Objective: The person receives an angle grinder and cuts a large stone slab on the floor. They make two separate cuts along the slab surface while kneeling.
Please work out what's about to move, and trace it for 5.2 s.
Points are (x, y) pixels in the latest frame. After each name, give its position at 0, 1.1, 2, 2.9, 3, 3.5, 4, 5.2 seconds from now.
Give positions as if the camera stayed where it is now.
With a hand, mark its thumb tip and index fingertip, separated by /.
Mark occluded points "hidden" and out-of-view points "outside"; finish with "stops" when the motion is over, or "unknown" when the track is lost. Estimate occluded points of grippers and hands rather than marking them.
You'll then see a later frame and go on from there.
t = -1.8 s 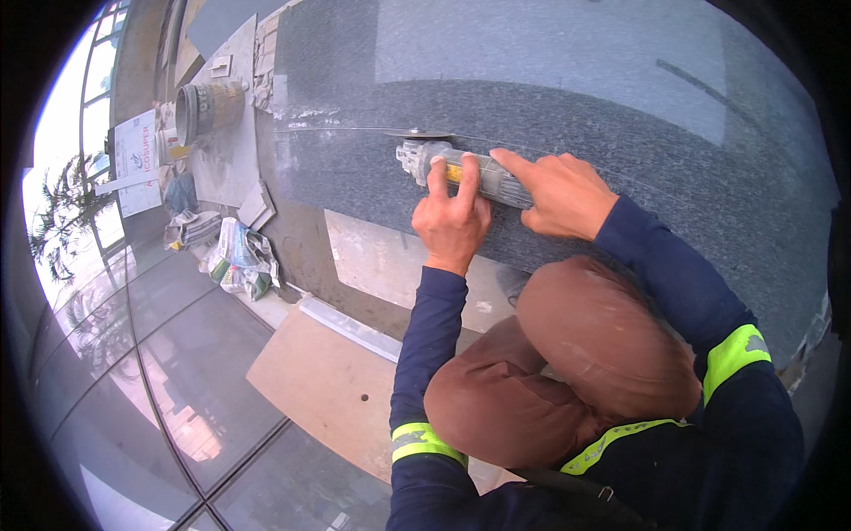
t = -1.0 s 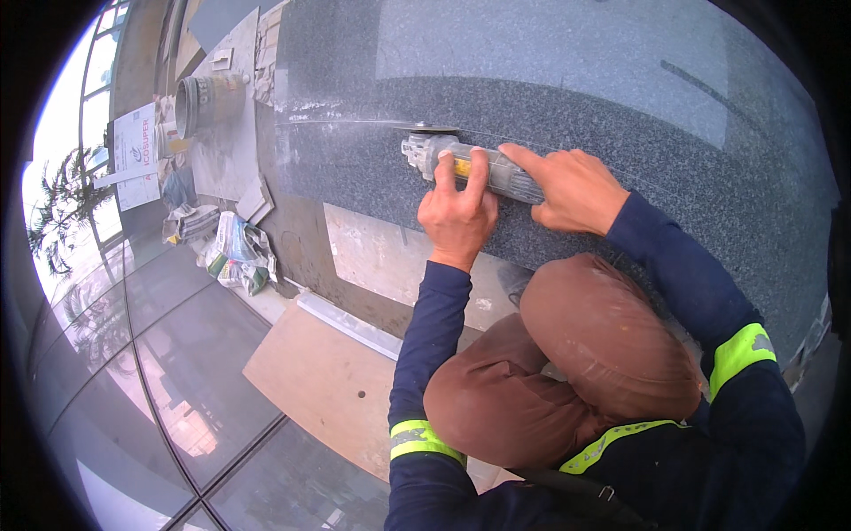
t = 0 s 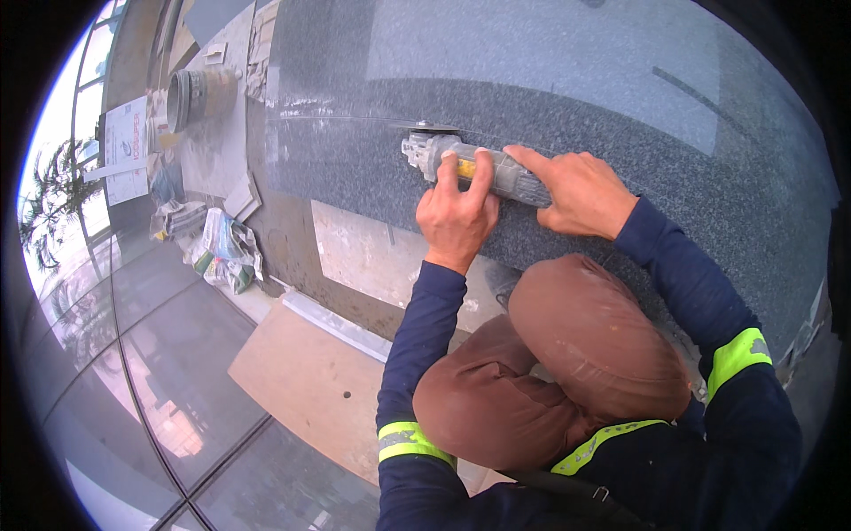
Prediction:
gray angle grinder: (471, 165) (469, 165) (482, 170) (459, 163) (467, 164) (487, 171) (461, 162) (475, 165)
right hand: (554, 208)/(518, 148) (549, 207)/(514, 153) (563, 220)/(530, 156) (537, 203)/(505, 152) (546, 206)/(514, 153) (569, 218)/(535, 156) (539, 199)/(512, 157) (552, 208)/(519, 152)

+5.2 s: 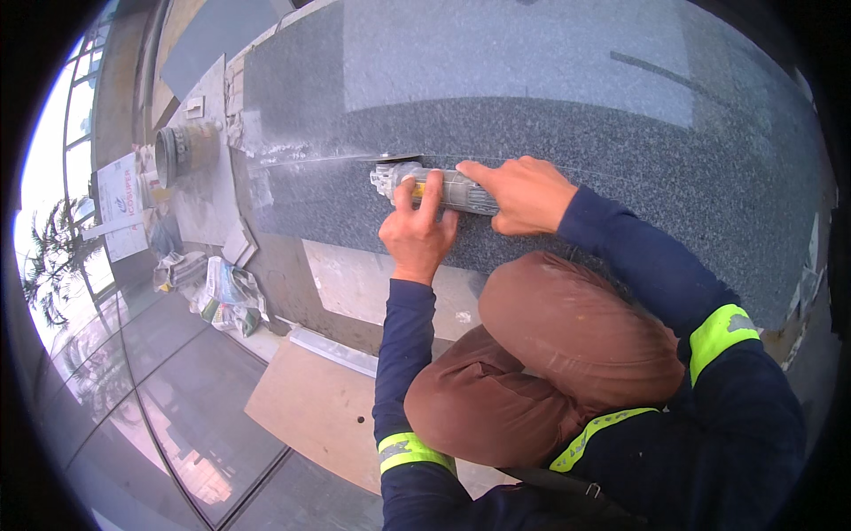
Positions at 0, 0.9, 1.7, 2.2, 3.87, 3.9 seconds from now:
gray angle grinder: (431, 186) (446, 190) (426, 184) (454, 190) stops
left hand: (447, 209)/(438, 172) (460, 212)/(454, 176) (441, 209)/(432, 172) (466, 215)/(463, 177) (459, 217)/(454, 177) (459, 217)/(454, 176)
right hand: (509, 212)/(470, 166) (531, 219)/(490, 170) (502, 210)/(464, 164) (539, 224)/(500, 172) (528, 221)/(488, 169) (529, 220)/(489, 169)

